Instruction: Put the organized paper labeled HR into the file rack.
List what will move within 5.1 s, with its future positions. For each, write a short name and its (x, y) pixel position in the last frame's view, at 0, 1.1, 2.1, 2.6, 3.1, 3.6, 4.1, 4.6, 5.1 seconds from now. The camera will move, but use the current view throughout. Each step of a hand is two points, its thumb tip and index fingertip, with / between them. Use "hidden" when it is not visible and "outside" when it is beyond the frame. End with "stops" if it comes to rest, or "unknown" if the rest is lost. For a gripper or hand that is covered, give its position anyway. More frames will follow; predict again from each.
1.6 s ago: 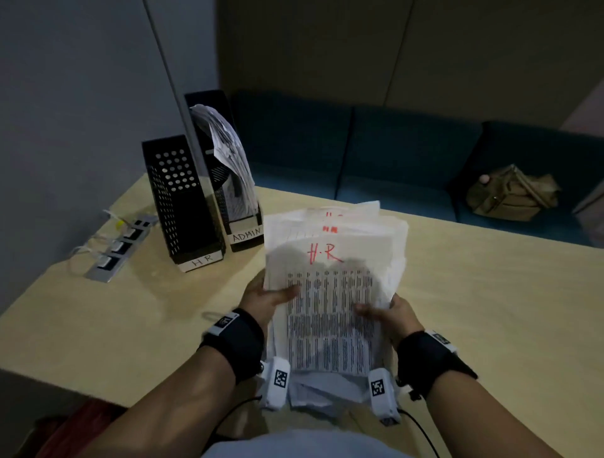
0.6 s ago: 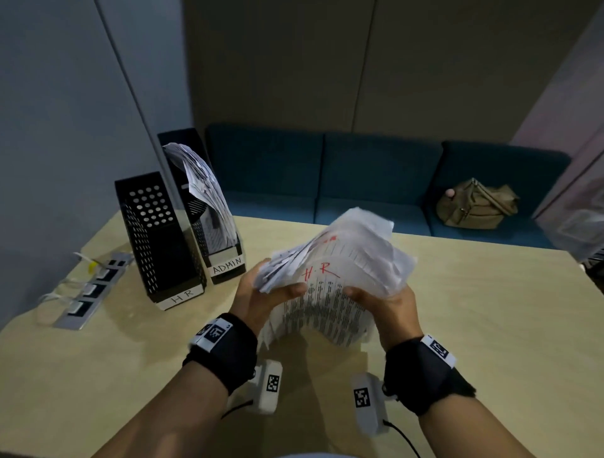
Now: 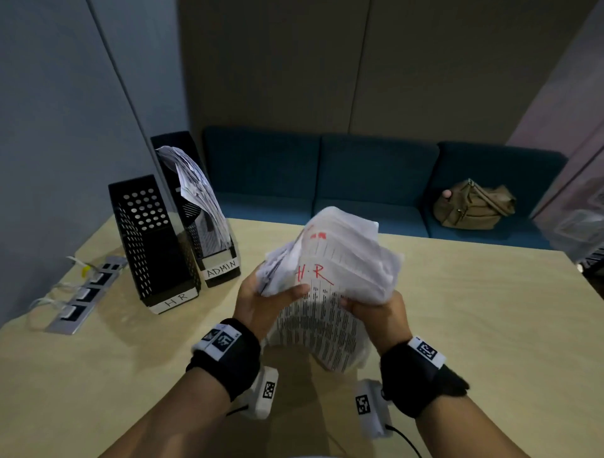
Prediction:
stack of papers marked HR in red: (327, 288) (322, 298) (313, 298) (313, 297) (315, 298) (312, 279) (317, 291) (313, 294) (312, 297)
left hand: (304, 283)/(290, 253) (293, 288)/(285, 266) (281, 279)/(275, 255) (277, 279)/(271, 253) (276, 282)/(274, 258) (286, 270)/(281, 243) (288, 250)/(272, 248) (258, 238)/(263, 243) (248, 250)/(263, 248)
right hand: (339, 301)/(348, 286) (362, 269)/(373, 243) (342, 307)/(351, 280) (381, 285)/(385, 292) (366, 285)/(392, 244) (341, 288)/(350, 260) (369, 273)/(413, 240) (370, 262)/(377, 243) (383, 268)/(375, 247)

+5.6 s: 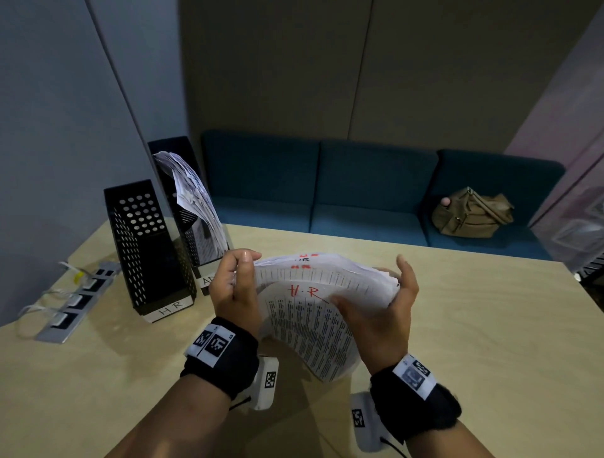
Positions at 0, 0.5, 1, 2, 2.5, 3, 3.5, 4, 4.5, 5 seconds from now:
stack of papers marked HR in red: (316, 310) (329, 304) (325, 285) (322, 299) (318, 282) (310, 306) (301, 253) (244, 234) (168, 302) (142, 333)
black perforated file rack labeled HR: (149, 252) (149, 252) (149, 252) (149, 252) (149, 252) (149, 252) (149, 252) (155, 337) (176, 379) (168, 369)
left hand: (247, 253)/(260, 257) (281, 323)/(273, 279) (285, 278)/(279, 268) (299, 301)/(296, 276) (288, 278)/(283, 252) (273, 302)/(267, 271) (148, 312)/(155, 294) (190, 359)/(192, 360) (180, 371)/(171, 359) (173, 365)/(184, 354)
right hand: (335, 301)/(390, 260) (348, 288)/(352, 279) (351, 288)/(364, 269) (349, 302)/(358, 279) (349, 280)/(353, 259) (327, 315)/(325, 287) (304, 291)/(306, 272) (252, 276)/(256, 281) (211, 302)/(213, 305) (187, 324)/(187, 328)

